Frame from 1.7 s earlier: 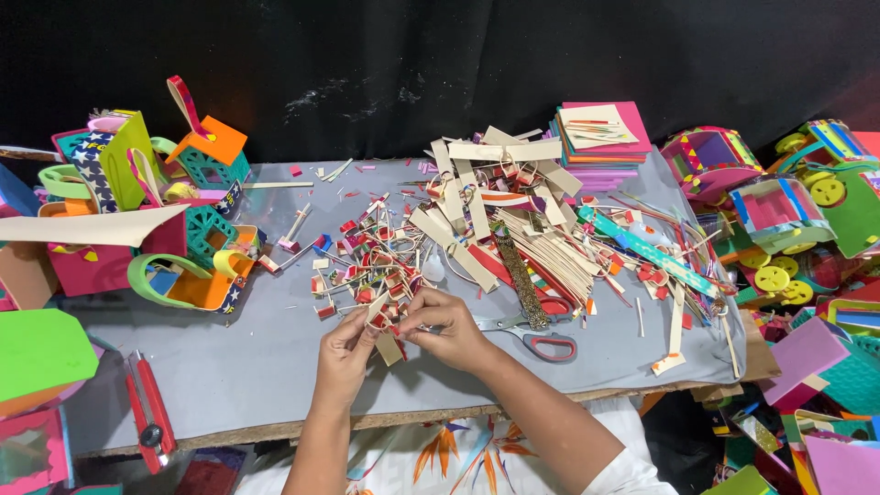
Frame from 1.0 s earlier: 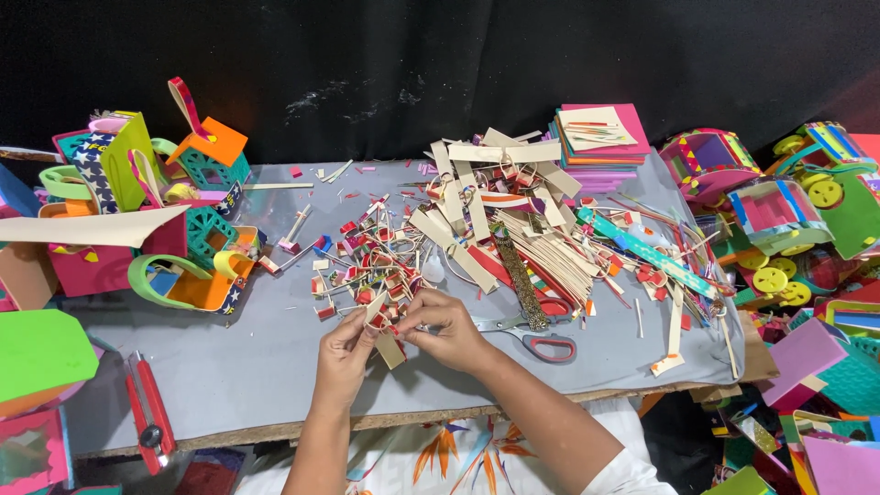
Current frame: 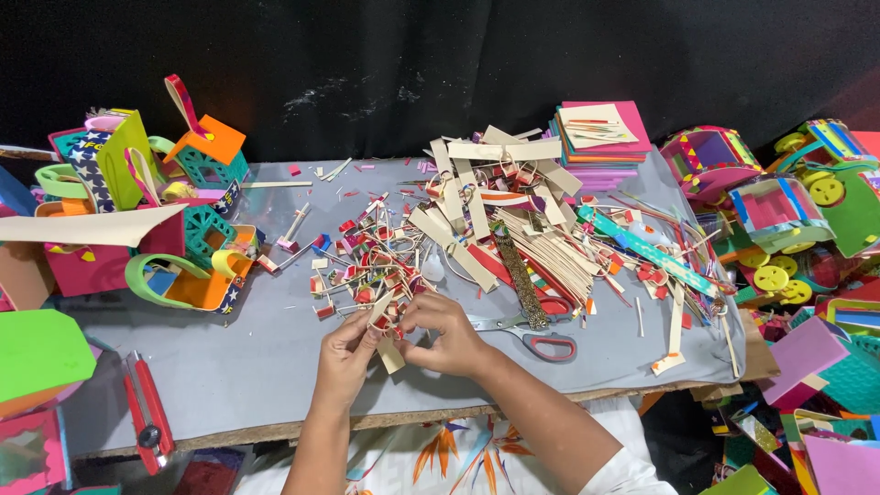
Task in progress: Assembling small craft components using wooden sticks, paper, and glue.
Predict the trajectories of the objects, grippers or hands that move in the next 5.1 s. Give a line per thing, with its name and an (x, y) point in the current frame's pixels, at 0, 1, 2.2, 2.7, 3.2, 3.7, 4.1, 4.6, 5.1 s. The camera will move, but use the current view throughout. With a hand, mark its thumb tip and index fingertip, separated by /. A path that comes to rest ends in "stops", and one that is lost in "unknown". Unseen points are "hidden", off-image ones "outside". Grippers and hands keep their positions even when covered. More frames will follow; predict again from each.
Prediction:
cream strip craft piece with multicolored striped face: (385, 330) (385, 330) (385, 329) (384, 325) (386, 326) (358, 332) (359, 323) (369, 301) (396, 301)
left hand: (378, 329)/(388, 310) (378, 329)/(382, 308) (379, 330)/(387, 308) (377, 330)/(383, 309) (372, 322)/(386, 313) (363, 330)/(357, 320) (366, 326)/(367, 308) (371, 324)/(375, 311) (344, 330)/(317, 301)
right hand: (396, 339)/(402, 335) (396, 337)/(400, 331) (403, 336)/(398, 330) (395, 337)/(400, 332) (391, 343)/(393, 346) (390, 338)/(386, 315) (389, 342)/(392, 330) (400, 319)/(401, 301) (431, 315)/(429, 298)

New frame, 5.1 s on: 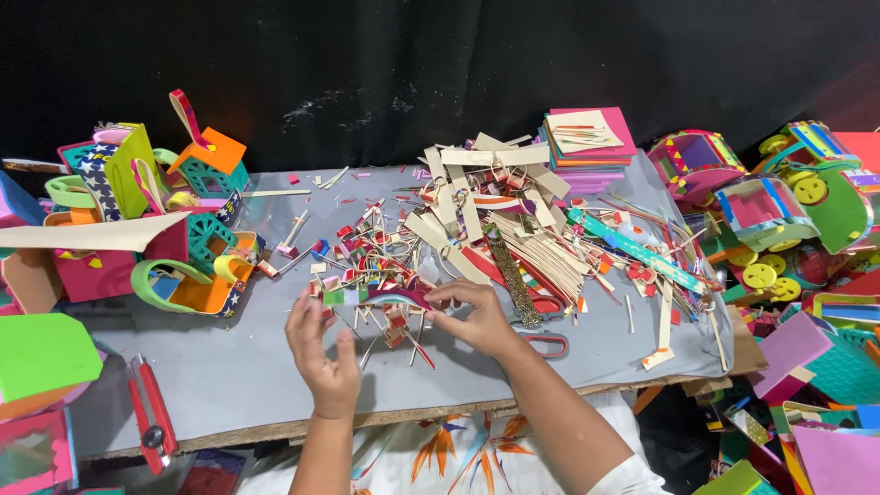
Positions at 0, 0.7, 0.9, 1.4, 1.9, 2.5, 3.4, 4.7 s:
cream strip craft piece with multicolored striped face: (393, 301) (439, 337) (443, 340) (442, 342) (443, 341) (442, 340) (433, 325) (493, 137)
left hand: (342, 329)/(316, 301) (421, 364)/(413, 356) (427, 366)/(416, 347) (427, 368)/(415, 340) (425, 367)/(414, 344) (425, 365)/(419, 345) (407, 350)/(400, 338) (321, 333)/(330, 330)
right hand: (427, 315)/(425, 298) (457, 350)/(452, 326) (457, 350)/(451, 325) (461, 353)/(450, 332) (461, 355)/(453, 326) (460, 359)/(458, 347) (460, 349)/(465, 339) (526, 218)/(536, 203)

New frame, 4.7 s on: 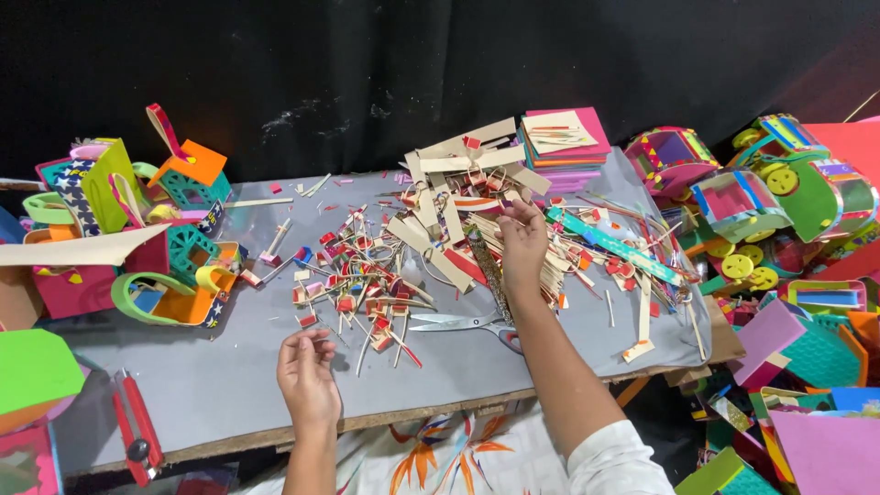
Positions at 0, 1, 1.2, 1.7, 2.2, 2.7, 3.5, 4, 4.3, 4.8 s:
cream strip with gold glitter face: (429, 252) (429, 252) (429, 252) (430, 243) (368, 304) (324, 304) (304, 304) stops
small stick component with red paper block: hidden hidden hidden hidden hidden hidden (401, 300) (421, 297) (414, 317) (424, 319)
left hand: (305, 340)/(313, 336) (266, 315)/(266, 310) (289, 304)/(276, 291) (302, 306)/(299, 293) (353, 328)/(348, 302) (318, 308)/(323, 294) (291, 307)/(300, 293) stops
right hand: (503, 218)/(513, 202) (419, 301)/(417, 298) (420, 292)/(423, 287) (455, 272)/(462, 275) (420, 327)/(421, 327) (430, 292)/(427, 294) (426, 289)/(420, 291) (449, 291)/(444, 288) (452, 296)/(440, 290) (423, 330)/(431, 323)

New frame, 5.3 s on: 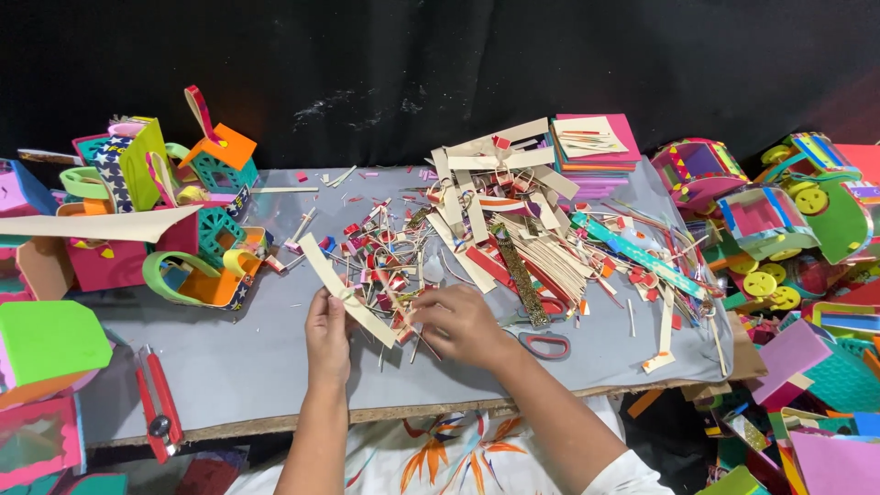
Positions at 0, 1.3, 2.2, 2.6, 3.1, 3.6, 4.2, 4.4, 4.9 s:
cream strip with gold glitter face: (345, 294) (362, 299) (365, 302) (365, 303) (363, 299) (365, 297) (368, 295) (371, 295) (383, 294)
small stick component with red paper block: (404, 316) (382, 304) (373, 307) (369, 308) (366, 307) (363, 308) (371, 310) (373, 310) hidden
small translucent glue bottle: (433, 269) (433, 269) (433, 269) (436, 271) (451, 258) (480, 258) (454, 273) stops
left hand: (334, 293)/(343, 279) (370, 310)/(363, 290) (367, 309)/(355, 284) (367, 308)/(351, 285) (363, 307)/(352, 283) (357, 306)/(352, 281) (366, 306)/(359, 280) (367, 310)/(360, 285) (371, 314)/(366, 290)
right hand: (423, 323)/(414, 320) (385, 308)/(384, 308) (395, 310)/(391, 309) (443, 276)/(457, 245) (444, 271)/(445, 252) (478, 260)/(478, 252) (449, 274)/(451, 269) stops

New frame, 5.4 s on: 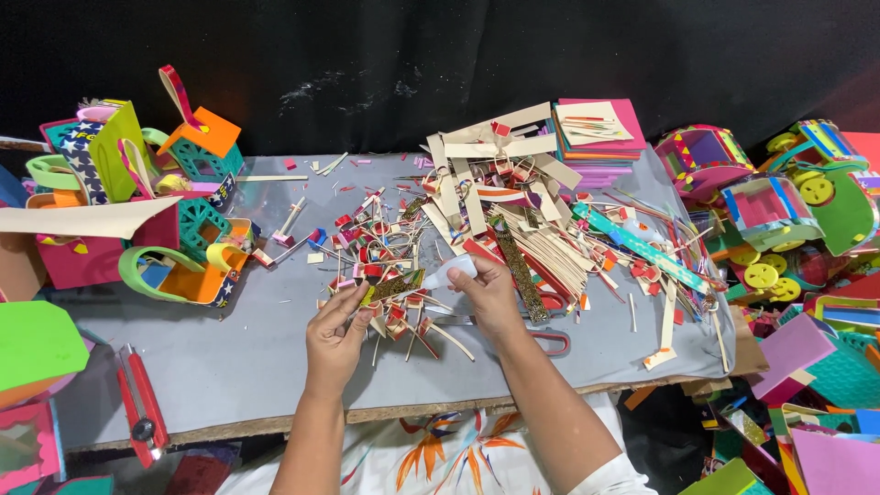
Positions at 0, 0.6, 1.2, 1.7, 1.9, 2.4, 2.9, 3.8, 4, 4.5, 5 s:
cream strip with gold glitter face: (382, 290) (385, 291) (387, 291) (390, 292) (389, 292) (394, 292) (396, 292) (398, 293) (395, 293) (367, 290) (362, 286)
small translucent glue bottle: (451, 272) (452, 273) (454, 274) (457, 273) (459, 273) (462, 272) (464, 272) (463, 273) (468, 268) (451, 253) (442, 264)
right hand: (443, 270)/(446, 268) (445, 273)/(447, 271) (446, 274)/(447, 272) (448, 274)/(450, 273) (449, 273)/(451, 272) (447, 277)/(451, 281) (450, 274)/(455, 282) (447, 277)/(454, 287) (454, 271)/(458, 283) (449, 263)/(468, 240) (443, 281)/(449, 235)

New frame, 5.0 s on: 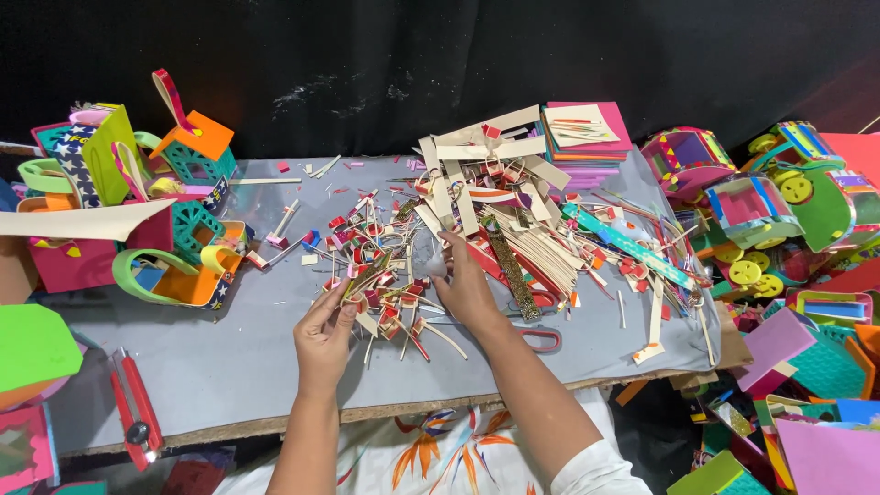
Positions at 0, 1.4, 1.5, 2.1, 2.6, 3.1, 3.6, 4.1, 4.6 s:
cream strip with gold glitter face: (357, 286) (373, 291) (374, 290) (391, 293) stops
left hand: (352, 305)/(343, 279) (364, 308)/(357, 281) (366, 309)/(360, 283) (376, 315)/(372, 289) (375, 313)/(371, 287) (379, 315)/(374, 288) (379, 315)/(376, 289) (378, 315)/(375, 290) (374, 317)/(367, 291)
right hand: (437, 280)/(443, 236) (397, 308)/(394, 302) (397, 308)/(393, 301) (401, 307)/(407, 300) (400, 311)/(403, 302) (398, 313)/(399, 308) stops

